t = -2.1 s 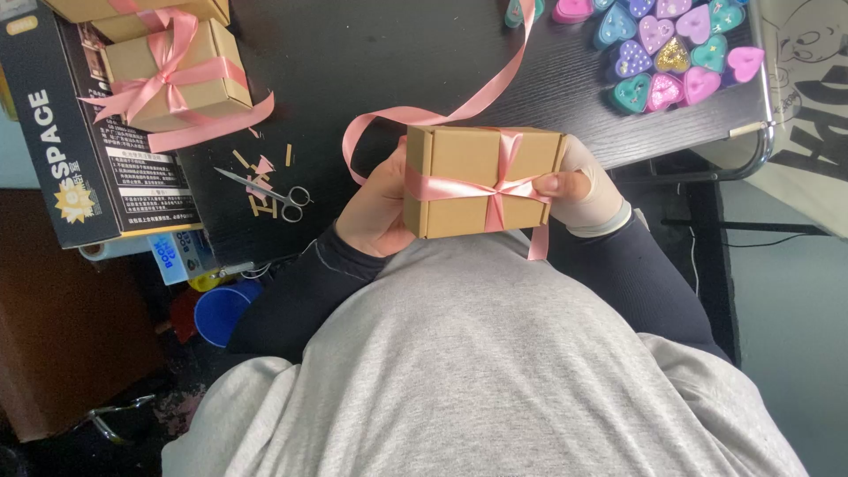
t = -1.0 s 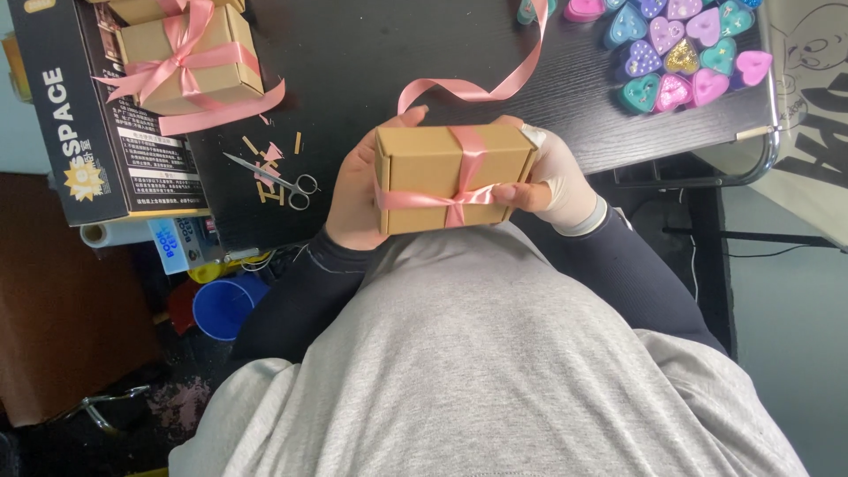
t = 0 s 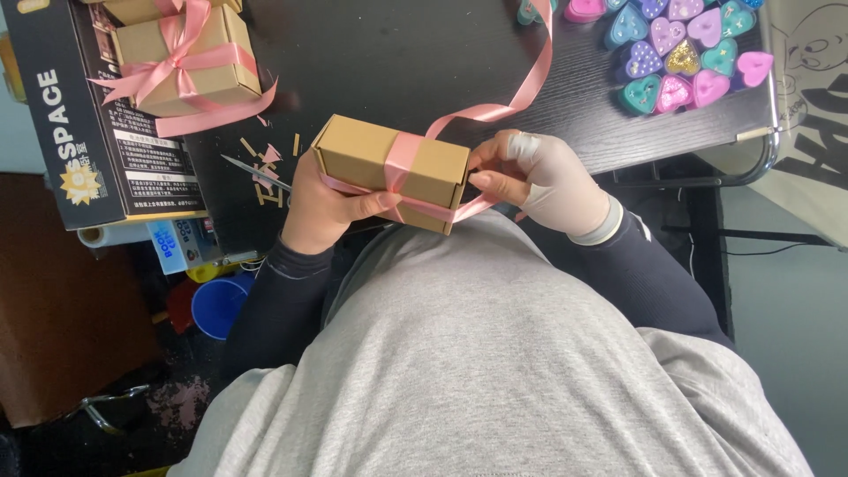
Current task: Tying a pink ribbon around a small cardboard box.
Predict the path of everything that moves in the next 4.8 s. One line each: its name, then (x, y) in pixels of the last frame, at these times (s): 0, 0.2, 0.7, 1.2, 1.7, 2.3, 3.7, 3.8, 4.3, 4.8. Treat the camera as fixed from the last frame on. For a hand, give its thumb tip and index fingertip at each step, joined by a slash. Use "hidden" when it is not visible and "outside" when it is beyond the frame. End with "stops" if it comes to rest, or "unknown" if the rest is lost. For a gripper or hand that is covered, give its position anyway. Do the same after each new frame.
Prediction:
small cardboard box: (392, 172) (380, 180) (414, 189) (371, 157) (440, 143) (421, 140) (444, 145) stops
pink satin ribbon: (398, 196) (386, 209) (426, 210) (423, 178) (454, 159) (432, 149) (439, 134) stops
left hand: (398, 198)/(384, 153) (387, 215)/(369, 158) (413, 225)/(386, 164) (380, 177)/(353, 140) (451, 157)/(406, 116) (442, 142)/(338, 67) (451, 145)/(447, 100) (453, 147)/(448, 102) (458, 166)/(442, 118) (455, 164)/(436, 120)
right hand: (473, 185)/(469, 167) (463, 209)/(453, 140) (455, 163)/(441, 166) (543, 169)/(538, 162) (486, 175)/(518, 177) (419, 137)/(431, 157) (495, 155)/(521, 132) (486, 155)/(512, 132) (499, 150)/(518, 140) (497, 112)/(518, 128)

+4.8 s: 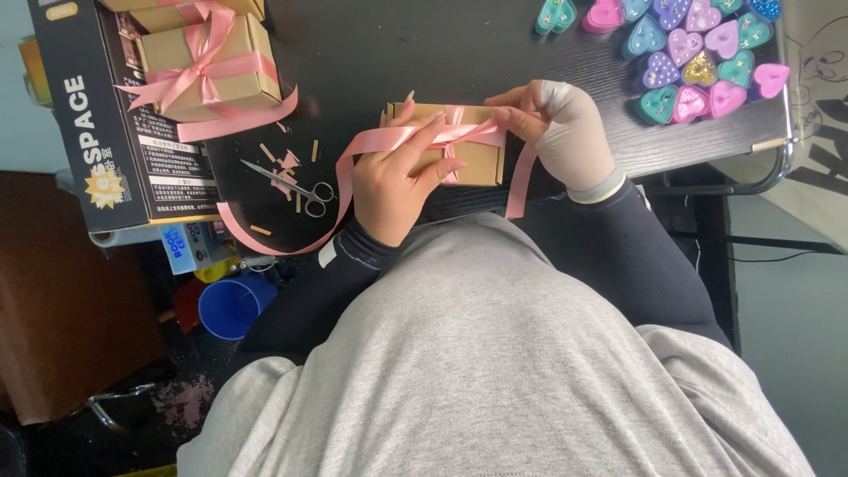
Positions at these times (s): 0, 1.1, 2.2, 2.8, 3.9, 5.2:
small cardboard box: (447, 144) (451, 146) (473, 144) (479, 142) (470, 152) (468, 147)
pink satin ribbon: (448, 135) (453, 142) (476, 143) (482, 138) (474, 140) (472, 137)
left hand: (459, 162)/(440, 118) (430, 163)/(435, 155) (438, 166)/(442, 165) (433, 167)/(440, 159) (449, 129)/(433, 119) (431, 136)/(435, 130)
right hand: (502, 111)/(522, 128) (501, 119)/(531, 133) (524, 103)/(553, 109) (527, 121)/(558, 132) (509, 134)/(543, 155) (508, 129)/(543, 151)

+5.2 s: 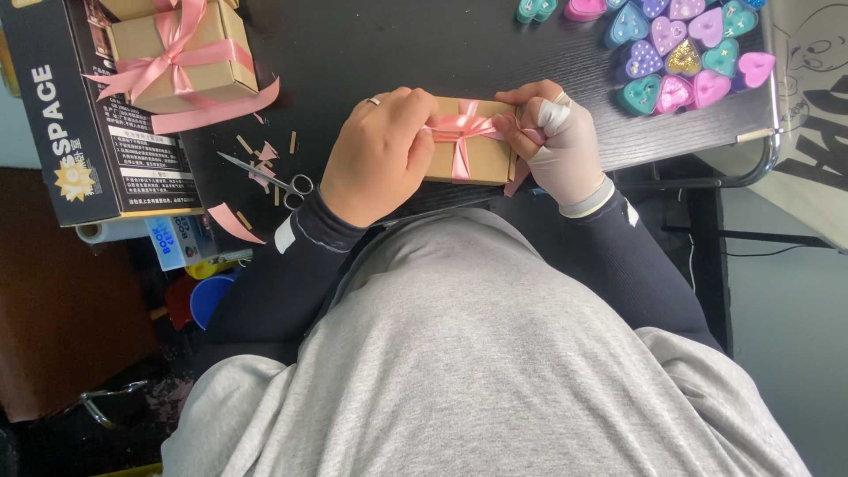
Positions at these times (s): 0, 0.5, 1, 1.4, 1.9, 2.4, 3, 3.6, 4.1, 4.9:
left hand: (420, 128)/(424, 122) (440, 137)/(443, 113) (442, 142)/(433, 129) (446, 136)/(446, 121) (441, 144)/(443, 126) (444, 148)/(458, 115) (441, 149)/(446, 132) (447, 143)/(448, 127) (453, 140)/(446, 133) (441, 149)/(438, 141)
right hand: (499, 120)/(535, 143) (500, 118)/(532, 143) (495, 115)/(522, 138) (496, 117)/(527, 141) (496, 119)/(530, 144) (494, 121)/(526, 147) (495, 121)/(529, 144) (498, 117)/(538, 125) (490, 163)/(529, 134) (494, 149)/(476, 142)

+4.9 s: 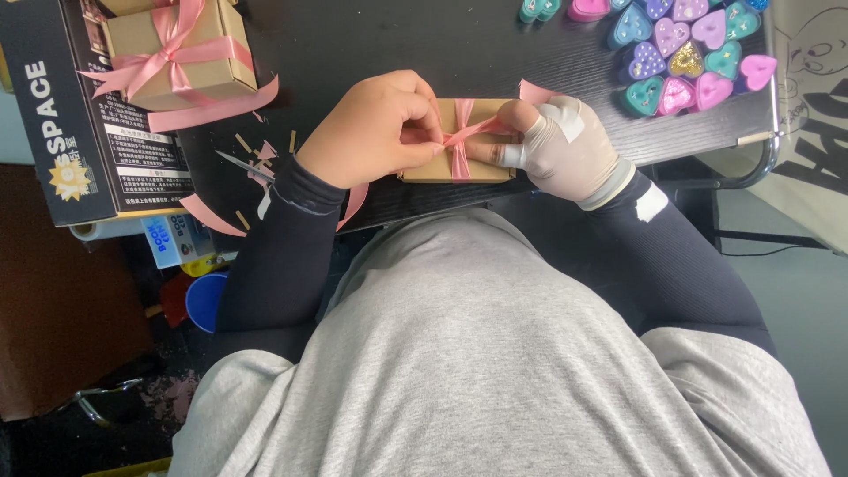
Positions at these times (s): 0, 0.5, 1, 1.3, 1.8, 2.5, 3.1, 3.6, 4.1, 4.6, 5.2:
pink satin ribbon: (458, 136) (458, 145) (459, 139) (468, 133) (466, 135) (469, 133) (475, 132) (475, 133) (478, 144) (476, 156) (482, 153)
left hand: (434, 146)/(431, 138) (441, 160)/(444, 149) (456, 146)/(454, 120) (461, 145)/(465, 143) (465, 149)/(454, 146) (460, 151)/(453, 146) (461, 155)/(458, 145) (465, 154)/(461, 144) (462, 157)/(458, 151) (457, 164)/(455, 156) (459, 166)/(455, 160)
right hand: (488, 147)/(470, 139) (477, 166)/(502, 129) (486, 161)/(478, 143) (487, 162)/(494, 140) (463, 169)/(468, 140) (479, 145)/(494, 131) (488, 152)/(498, 136) (487, 143)/(490, 118) (523, 140)/(521, 114) (543, 211)/(536, 148) (693, 112)/(705, 94)

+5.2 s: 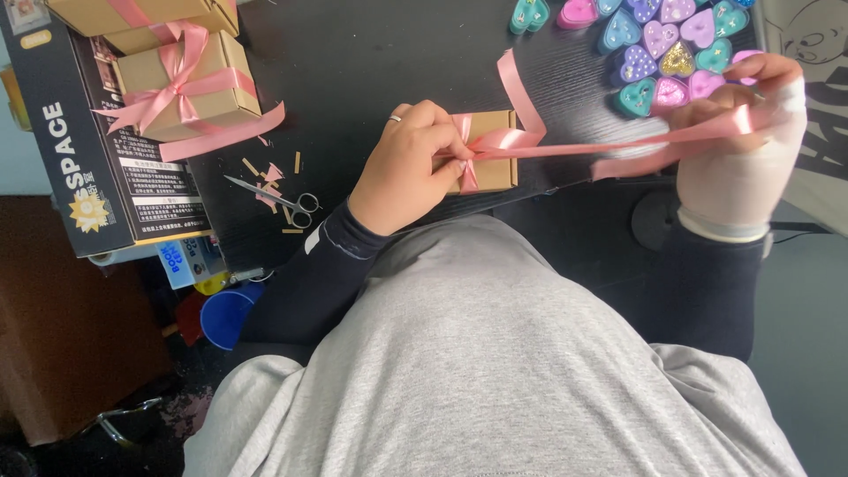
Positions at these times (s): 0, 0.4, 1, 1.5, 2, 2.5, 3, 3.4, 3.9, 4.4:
small cardboard box: (464, 152) (464, 150) (464, 144) (460, 144) (471, 153) (472, 160) (476, 151) (480, 159) (482, 168) (489, 166)
pink satin ribbon: (488, 151) (485, 155) (473, 143) (459, 146) (471, 155) (474, 150) (477, 143) (479, 155) (481, 163) (487, 160)
left hand: (465, 165)/(461, 160) (464, 174)/(462, 160) (484, 176)/(462, 134) (489, 179)/(473, 108) (491, 195)/(474, 109) (490, 196)/(470, 107) (488, 194)/(472, 116) (449, 161)/(453, 139) (452, 160)/(459, 140) (455, 153)/(466, 136)
right hand: (694, 98)/(705, 78) (655, 192)/(671, 188) (769, 40)/(704, 81) (471, 64)/(483, 80) (501, 179)/(516, 153) (499, 72)/(503, 91) (517, 100)/(553, 105) (526, 146)/(567, 162) (527, 169)/(576, 180) (532, 181)/(574, 196)

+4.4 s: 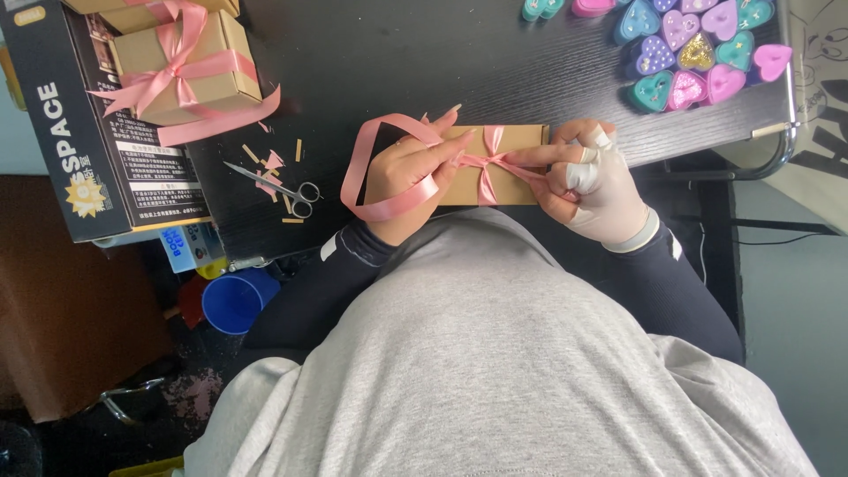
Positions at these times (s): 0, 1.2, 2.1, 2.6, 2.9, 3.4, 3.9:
left hand: (456, 151)/(467, 135) (403, 126)/(387, 81) (484, 150)/(486, 133) (502, 148)/(485, 151) (469, 138)/(447, 142) (449, 122)/(436, 147) (460, 168)/(499, 155)
right hand: (534, 181)/(576, 198) (528, 164)/(568, 180) (526, 163)/(568, 181) (522, 161)/(563, 179) (527, 158)/(566, 173) (536, 163)/(578, 173) (530, 165)/(573, 177)

